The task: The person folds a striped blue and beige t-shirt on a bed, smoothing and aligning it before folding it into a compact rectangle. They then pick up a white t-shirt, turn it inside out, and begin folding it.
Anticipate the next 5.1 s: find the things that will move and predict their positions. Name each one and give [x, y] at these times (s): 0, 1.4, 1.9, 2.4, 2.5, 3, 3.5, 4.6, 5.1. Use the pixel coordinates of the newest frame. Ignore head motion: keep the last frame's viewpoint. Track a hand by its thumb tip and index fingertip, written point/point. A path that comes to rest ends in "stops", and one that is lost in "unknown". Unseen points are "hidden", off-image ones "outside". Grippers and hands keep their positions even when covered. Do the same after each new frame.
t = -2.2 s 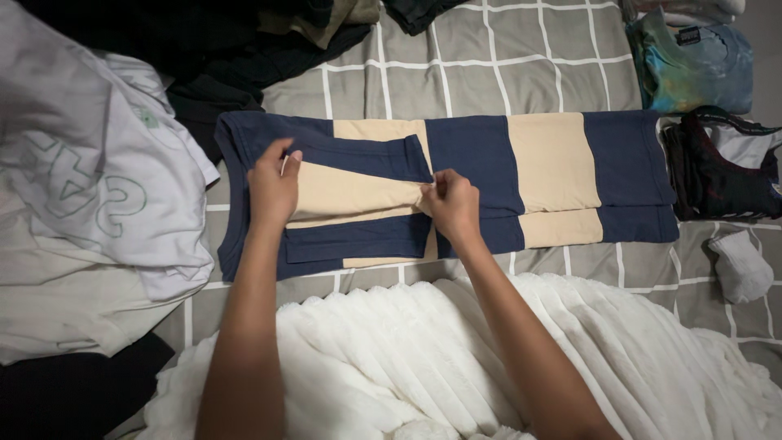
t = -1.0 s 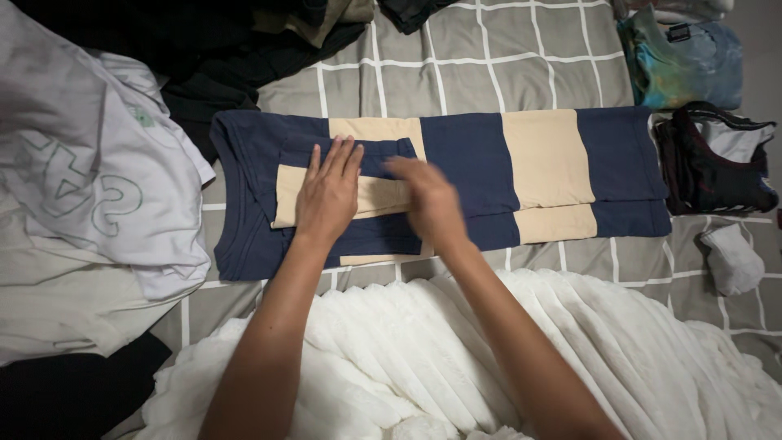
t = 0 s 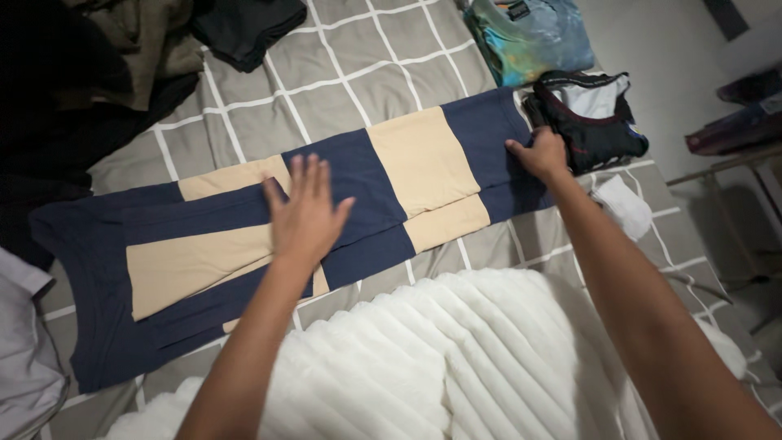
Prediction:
navy and beige striped t-shirt: [324, 214] [332, 215] [310, 223] [307, 222] [307, 222] [305, 221] [314, 222] [311, 214] [282, 219]
left hand: [351, 198]/[321, 160] [216, 202]/[264, 197] [241, 241]/[181, 189] [227, 245]/[213, 195] [228, 248]/[208, 188] [228, 252]/[192, 194] [304, 198]/[273, 172] [324, 236]/[262, 183] [330, 247]/[317, 190]
right hand: [510, 144]/[538, 135] [252, 228]/[256, 184] [360, 181]/[357, 164] [362, 195]/[361, 165] [363, 195]/[361, 164] [361, 200]/[365, 163] [330, 177]/[336, 142] [400, 187]/[425, 161] [320, 230]/[316, 166]

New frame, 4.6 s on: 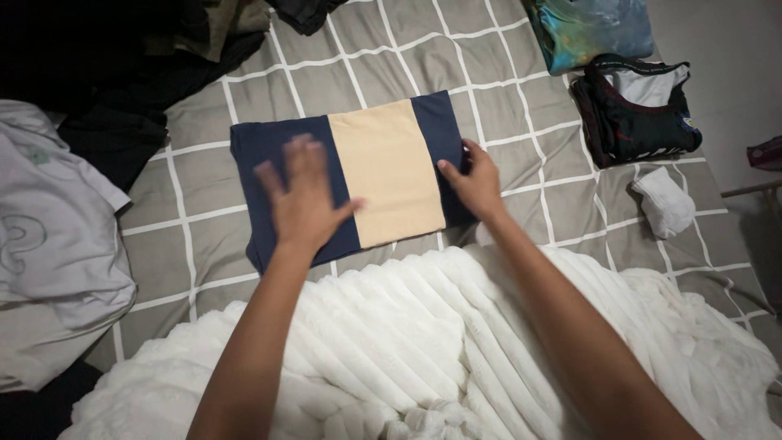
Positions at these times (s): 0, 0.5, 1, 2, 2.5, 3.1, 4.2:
navy and beige striped t-shirt: [352, 181] [325, 182] [310, 185] [293, 195] [302, 195] [295, 192] [382, 178]
left hand: [364, 202]/[310, 144] [364, 218]/[357, 160] [261, 167]/[278, 165] [231, 176]/[227, 170] [303, 166]/[294, 133] [300, 203]/[271, 172] [332, 168]/[325, 163]
right hand: [442, 164]/[468, 141] [365, 192]/[367, 131] [277, 213]/[284, 153] [288, 184]/[303, 136] [301, 172]/[294, 139] [313, 208]/[316, 167] [411, 182]/[408, 150]

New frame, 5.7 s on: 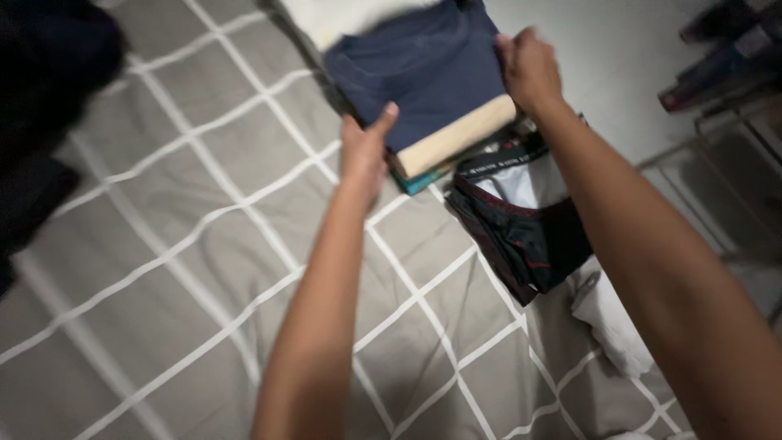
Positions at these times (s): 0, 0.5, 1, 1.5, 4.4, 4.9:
left hand: [395, 109]/[374, 99] [336, 292]/[332, 283] outside/[128, 424] outside outside outside
right hand: [505, 34]/[516, 48] [498, 292]/[502, 265] outside outside unknown

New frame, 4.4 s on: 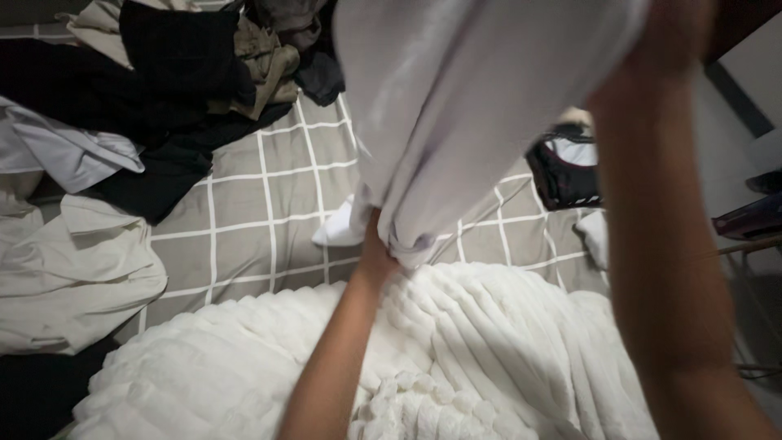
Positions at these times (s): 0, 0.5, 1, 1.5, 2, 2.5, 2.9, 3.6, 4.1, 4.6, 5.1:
white t-shirt with green print: [464, 104] [375, 176] [363, 231] [359, 228] [371, 235] [378, 230] [371, 224] [384, 220] stops
left hand: [415, 250]/[383, 203] [218, 138]/[240, 137] [239, 243]/[245, 250] [219, 243]/[222, 246] [223, 244]/[230, 243] [301, 256]/[293, 238] [341, 286]/[318, 257] [320, 288]/[315, 277] [325, 280]/[318, 275] [327, 275]/[327, 270] [311, 272]/[317, 269]

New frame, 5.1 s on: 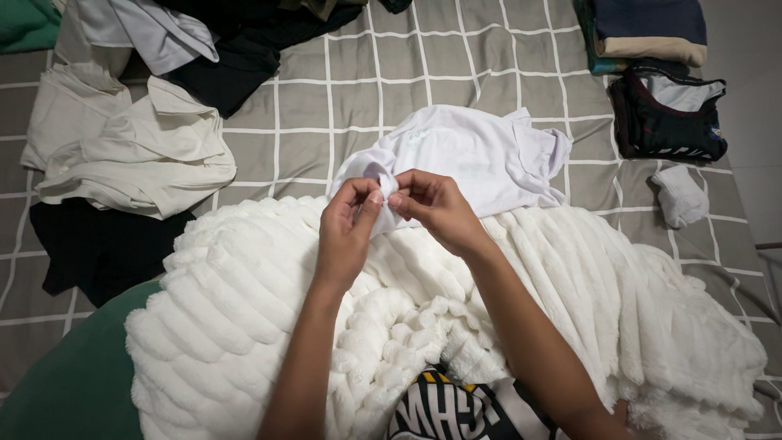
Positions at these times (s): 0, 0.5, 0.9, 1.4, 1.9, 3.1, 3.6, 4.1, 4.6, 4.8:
white t-shirt with green print: [455, 159] [451, 173] [439, 182] [474, 161] [454, 165] [447, 173] stops
left hand: [377, 194]/[382, 192] [345, 190]/[347, 185] [296, 187]/[303, 177] [442, 180]/[436, 175] [419, 162]/[423, 179] [443, 182]/[441, 193] [451, 190]/[448, 195] [434, 184]/[427, 188] [423, 182]/[417, 184] [427, 186]/[422, 185]
right hand: [391, 200]/[385, 192] [447, 174]/[452, 171] [554, 176]/[561, 191] [470, 173]/[463, 173] [446, 192]/[450, 188] [462, 183]/[461, 160] [472, 175]/[463, 162] [500, 162]/[495, 150] [502, 157]/[501, 142] [498, 151]/[497, 138]

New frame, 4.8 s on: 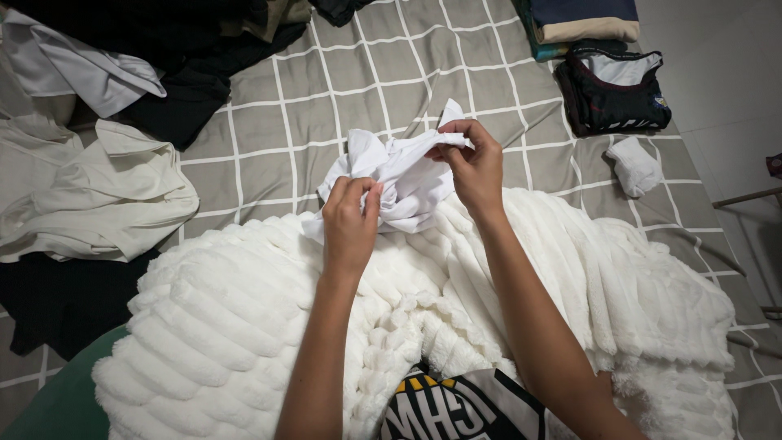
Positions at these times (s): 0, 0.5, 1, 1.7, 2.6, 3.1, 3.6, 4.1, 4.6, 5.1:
white t-shirt with green print: [397, 175] [390, 171] [396, 166] [401, 164] [352, 68] [325, 67] [349, 165] [341, 164] [346, 163] [345, 174]
left hand: [378, 187]/[373, 186] [399, 203]/[397, 197] [370, 187]/[385, 175] [382, 184]/[384, 177] outside outside [203, 182]/[181, 178] [216, 201]/[222, 195] [224, 195]/[232, 197] [201, 169]/[203, 171]
right hand: [444, 143]/[441, 131] [441, 127]/[444, 110] [393, 194]/[392, 191] [391, 199]/[401, 183] outside/[628, 4] outside [466, 139]/[463, 139] [441, 169]/[439, 162] [455, 163]/[457, 169] [456, 159]/[459, 158]

